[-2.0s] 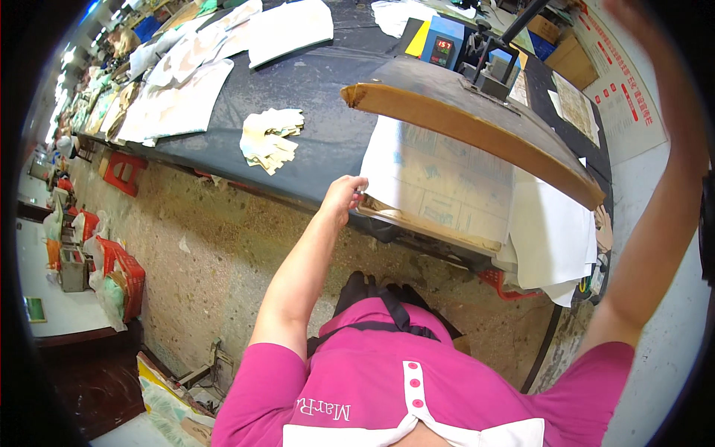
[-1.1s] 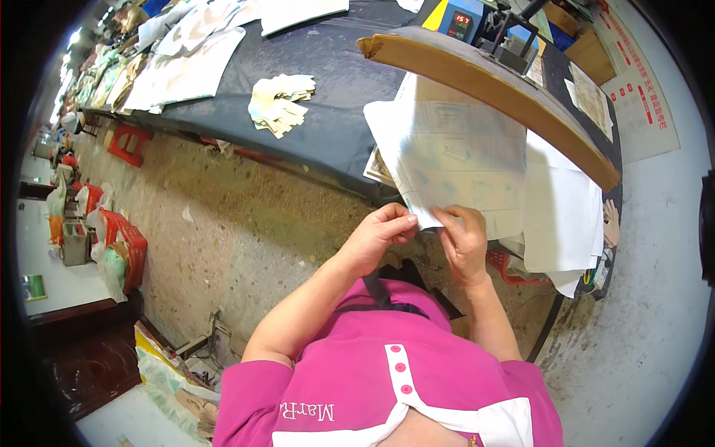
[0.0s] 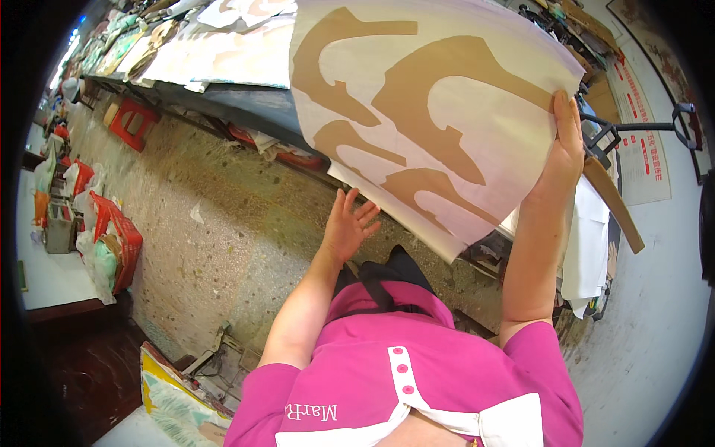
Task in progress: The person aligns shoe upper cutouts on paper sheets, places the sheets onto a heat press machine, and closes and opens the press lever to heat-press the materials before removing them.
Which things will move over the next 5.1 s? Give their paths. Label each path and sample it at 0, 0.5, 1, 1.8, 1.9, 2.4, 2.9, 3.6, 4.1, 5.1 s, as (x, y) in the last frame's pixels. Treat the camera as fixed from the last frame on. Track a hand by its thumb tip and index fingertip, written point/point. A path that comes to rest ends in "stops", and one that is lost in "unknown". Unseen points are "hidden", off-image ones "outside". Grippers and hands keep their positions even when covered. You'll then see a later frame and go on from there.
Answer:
white paper sheet with four tan cutouts: (430, 123) (341, 69) (411, 75) (436, 87) stops
stack of white sheets with tan cutouts: (386, 12) (386, 12) (386, 12) (386, 12) (386, 12) (381, 16) (378, 15) (382, 12) (388, 21) (333, 1)
left hand: (342, 193)/(359, 192) (303, 184)/(298, 183) (337, 124)/(330, 120) (335, 63)/(336, 66) (333, 54)/(333, 60) (350, 41)/(350, 50) (361, 39)/(356, 41) (348, 32)/(346, 37) (354, 35)/(352, 41) outside
right hand: (562, 98)/(549, 85) (393, 25)/(382, 19) (482, 32)/(478, 29) (410, 107)/(408, 106) (401, 112)/(401, 111) (371, 144)/(374, 144) (366, 149)/(369, 150) (360, 152)/(364, 153) (356, 156)/(359, 157) (351, 147)/(353, 150)

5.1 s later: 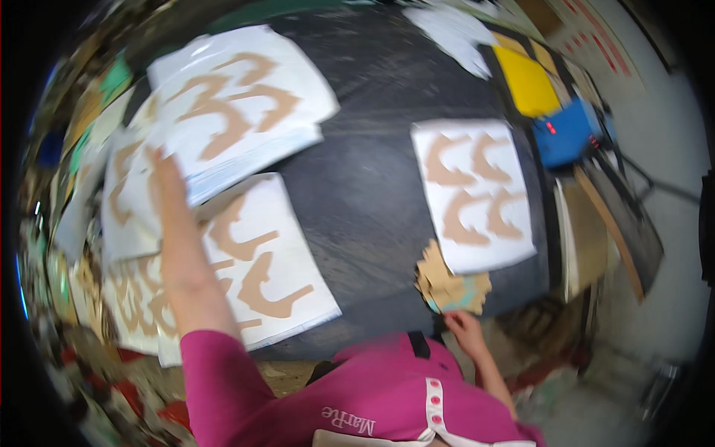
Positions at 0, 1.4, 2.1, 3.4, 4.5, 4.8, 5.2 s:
white paper sheet with four tan cutouts: (473, 192) (523, 113) (405, 20) (554, 165) stops
tan shoe cutout with teal patches: hidden hidden hidden hidden (456, 271) (483, 272) (535, 266)
tan shoe cutout with teal patches: hidden hidden hidden hidden hidden (438, 270) (456, 276)
left hand: (158, 165)/(151, 156) (322, 337)/(318, 329) (343, 373)/(344, 374) (359, 342)/(357, 335) (430, 281)/(424, 272) (434, 276)/(428, 274) (451, 275)/(447, 276)
right hand: (445, 319)/(443, 314) (563, 41)/(559, 24) (391, 65)/(381, 61) (495, 221)/(492, 215) (464, 273)/(463, 266) (490, 261)/(487, 256) (544, 261)/(540, 258)

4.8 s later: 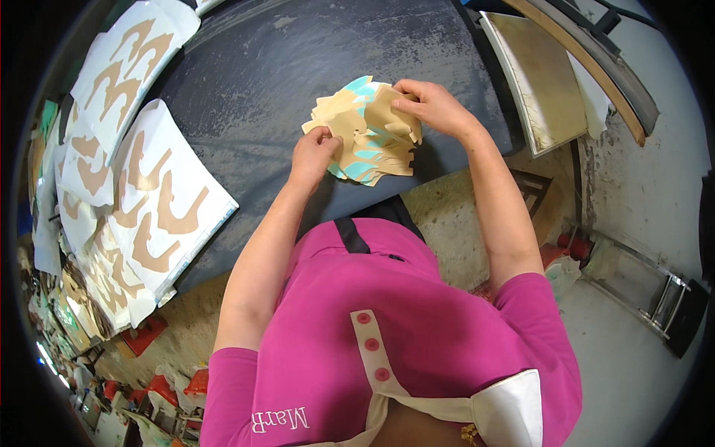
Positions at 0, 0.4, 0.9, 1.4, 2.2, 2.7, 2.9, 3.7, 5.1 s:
tan shoe cutout with teal patches: (382, 115) (465, 101) (529, 71) (529, 55) (551, 61) (528, 46) (524, 44) (518, 44) (518, 44)
tan shoe cutout with teal patches: (341, 132) (352, 129) (404, 136) (483, 151) (547, 102) (551, 95) (551, 95) (551, 94) (541, 86)
left hand: (338, 141)/(335, 141) (347, 130)/(346, 134) (398, 140)/(392, 136) (482, 158)/(479, 150) (528, 130)/(513, 115) (457, 146)/(451, 138) (434, 158)/(427, 151) (423, 158)/(417, 151) (332, 161)/(315, 156)
right hand: (395, 103)/(395, 100) (481, 96)/(476, 95) (543, 73)/(546, 64) (511, 61)/(512, 45) (556, 102)/(554, 93) (501, 58)/(497, 42) (500, 56)/(496, 39) (550, 123)/(547, 103) (410, 130)/(394, 113)

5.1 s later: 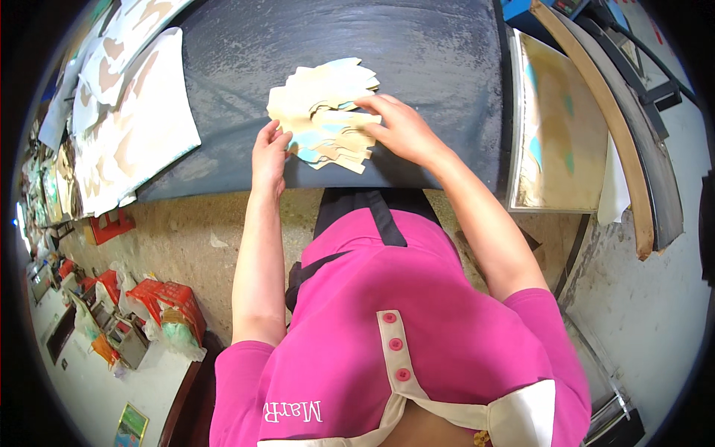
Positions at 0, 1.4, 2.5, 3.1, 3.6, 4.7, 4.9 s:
tan shoe cutout with teal patches: (324, 117) (347, 173) (598, 153) (606, 133) stops
tan shoe cutout with teal patches: hidden (305, 103) (320, 177) (407, 230) (551, 248) (583, 150) (587, 153)
left hand: (289, 132)/(280, 122) (296, 104)/(285, 81) (299, 146)/(292, 128) (394, 206)/(379, 180) (530, 262)/(525, 247) (517, 196)/(523, 174) (522, 185)/(533, 162)
right hand: (370, 126)/(361, 103) (381, 188)/(377, 184) (594, 151)/(601, 135) (585, 131)/(596, 107) (569, 103)/(567, 85) (565, 151)/(573, 136) (567, 156)/(576, 141)

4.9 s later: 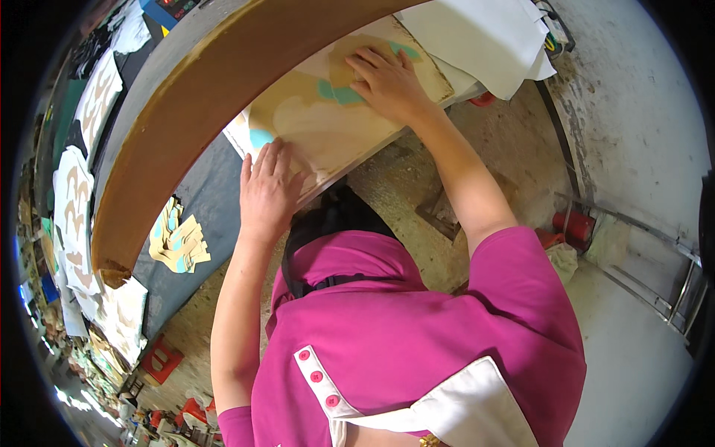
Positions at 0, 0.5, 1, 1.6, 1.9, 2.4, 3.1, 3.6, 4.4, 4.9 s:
white paper sheet with faint blue print: hidden hidden hidden hidden hidden (485, 29) (573, 142) (473, 257) (392, 221) (340, 128)
left hand: (298, 173)/(287, 144) (280, 169)/(276, 147) (279, 176)/(276, 151) (251, 249)/(245, 229) (261, 248)/(255, 230) (306, 241)/(297, 225) (439, 209)/(454, 141) (385, 276)/(380, 270) (333, 304)/(326, 290) (191, 159)/(191, 145)
right hand: (356, 82)/(353, 57) (348, 64)/(345, 42) (352, 71)/(352, 48) (318, 96)/(317, 83) (330, 97)/(326, 78) (494, 90)/(492, 68) (638, 190)/(635, 176) (551, 239)/(550, 226) (468, 188)/(464, 175) (441, 17)/(441, 13)

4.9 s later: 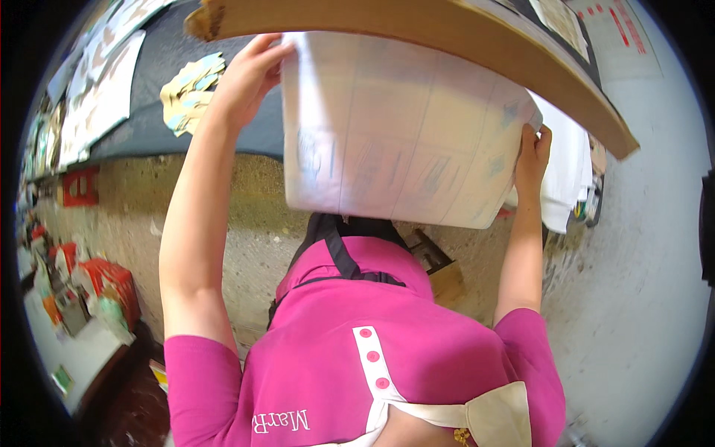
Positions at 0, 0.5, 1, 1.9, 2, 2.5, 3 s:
white paper sheet with faint blue print: (402, 132) (401, 114) (405, 99) (409, 119) stops
left hand: (290, 46)/(296, 39) (306, 52)/(295, 44) (317, 141)/(305, 128) (263, 158)/(257, 147) (254, 163)/(249, 151) (220, 185)/(222, 169) (93, 388)/(70, 355)
right hand: (527, 127)/(529, 125) (505, 71)/(506, 69) (516, 65)/(518, 68) (666, 108)/(667, 107) unknown

